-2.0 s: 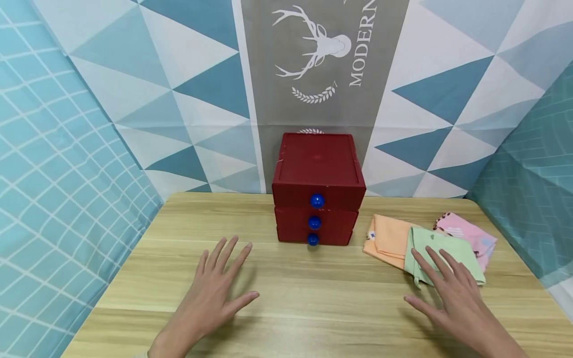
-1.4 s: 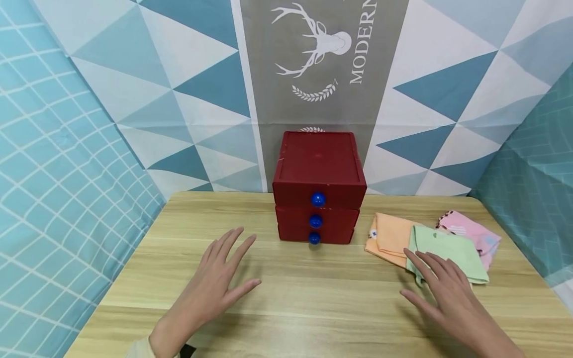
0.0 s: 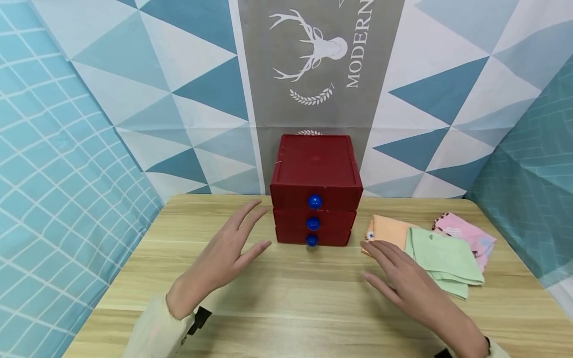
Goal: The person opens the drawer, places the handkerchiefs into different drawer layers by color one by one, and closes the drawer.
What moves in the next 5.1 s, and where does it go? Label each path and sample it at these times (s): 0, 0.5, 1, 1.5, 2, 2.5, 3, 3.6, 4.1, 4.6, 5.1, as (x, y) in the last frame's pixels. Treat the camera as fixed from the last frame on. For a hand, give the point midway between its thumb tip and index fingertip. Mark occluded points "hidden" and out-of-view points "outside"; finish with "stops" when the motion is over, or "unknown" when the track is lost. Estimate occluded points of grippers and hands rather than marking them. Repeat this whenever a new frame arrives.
red drawer with blue knob: (316, 198) (316, 198) (316, 198) (316, 198) (316, 198) (319, 201) (319, 201) (319, 202) (319, 205) (320, 208) (320, 210)
left hand: (264, 226) (268, 200) (281, 179) (284, 188) (281, 183) stops
right hand: (359, 262) (349, 240) (334, 223) (327, 217) (314, 212) (313, 210) (311, 209) (312, 210) (312, 215) (313, 220) (315, 224)

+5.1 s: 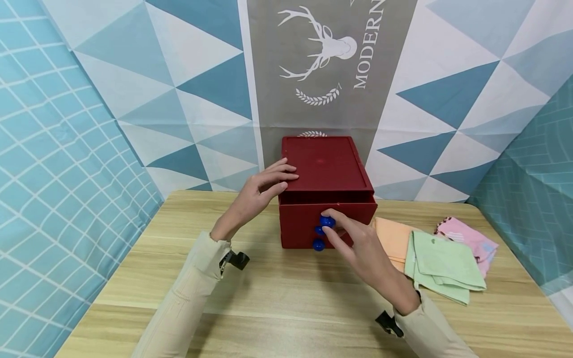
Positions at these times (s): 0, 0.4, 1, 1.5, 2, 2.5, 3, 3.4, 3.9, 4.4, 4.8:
red drawer with blue knob: (327, 211) (327, 212) (329, 215) (329, 218) (330, 221) (330, 225) (332, 229) stops
right hand: (319, 225) (320, 229) (320, 236) (322, 244) (323, 250) (324, 258) (324, 267) (325, 272) (351, 273) (406, 251) (426, 228)

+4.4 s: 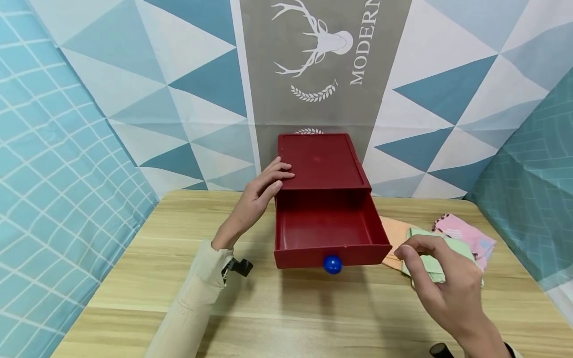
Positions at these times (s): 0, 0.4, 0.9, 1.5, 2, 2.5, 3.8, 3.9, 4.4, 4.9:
right hand: (403, 251) (424, 227) (428, 213) (440, 211) (445, 219) (448, 233) (456, 245) (455, 241) (452, 235) (453, 233)

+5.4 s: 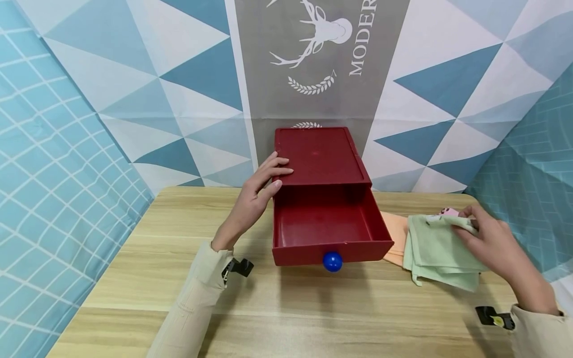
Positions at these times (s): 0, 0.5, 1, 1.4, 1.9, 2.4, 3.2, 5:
light green handkerchief: (443, 250) (444, 246) (444, 241) (444, 236) (446, 234) (448, 228) (448, 216) (427, 180)
right hand: (457, 224) (457, 221) (460, 218) (466, 218) (472, 218) (482, 214) (494, 206) (493, 176)

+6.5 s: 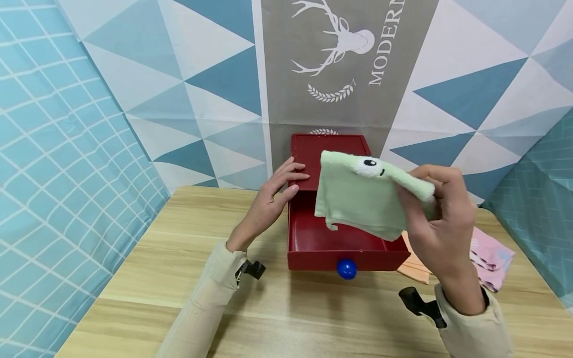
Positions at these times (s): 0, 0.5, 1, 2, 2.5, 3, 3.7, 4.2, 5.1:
light green handkerchief: (367, 195) (351, 207) (351, 207) (352, 213) (350, 216) (348, 216) (345, 218) stops
right hand: (404, 180) (383, 189) (376, 190) (368, 198) (367, 203) (366, 199) (367, 199) (360, 202) (365, 211)

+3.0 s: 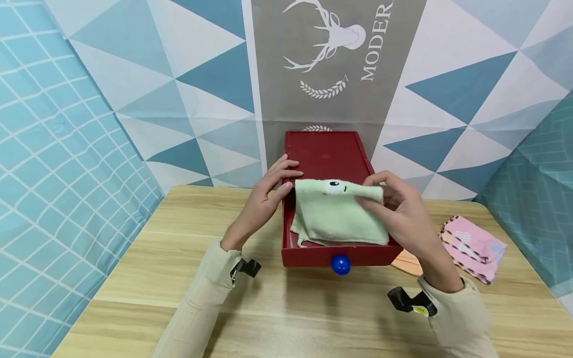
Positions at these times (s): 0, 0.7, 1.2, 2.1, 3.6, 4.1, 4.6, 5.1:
right hand: (359, 196) (359, 195) (353, 198) (358, 207) (336, 285) (335, 281) (336, 276) (335, 271)

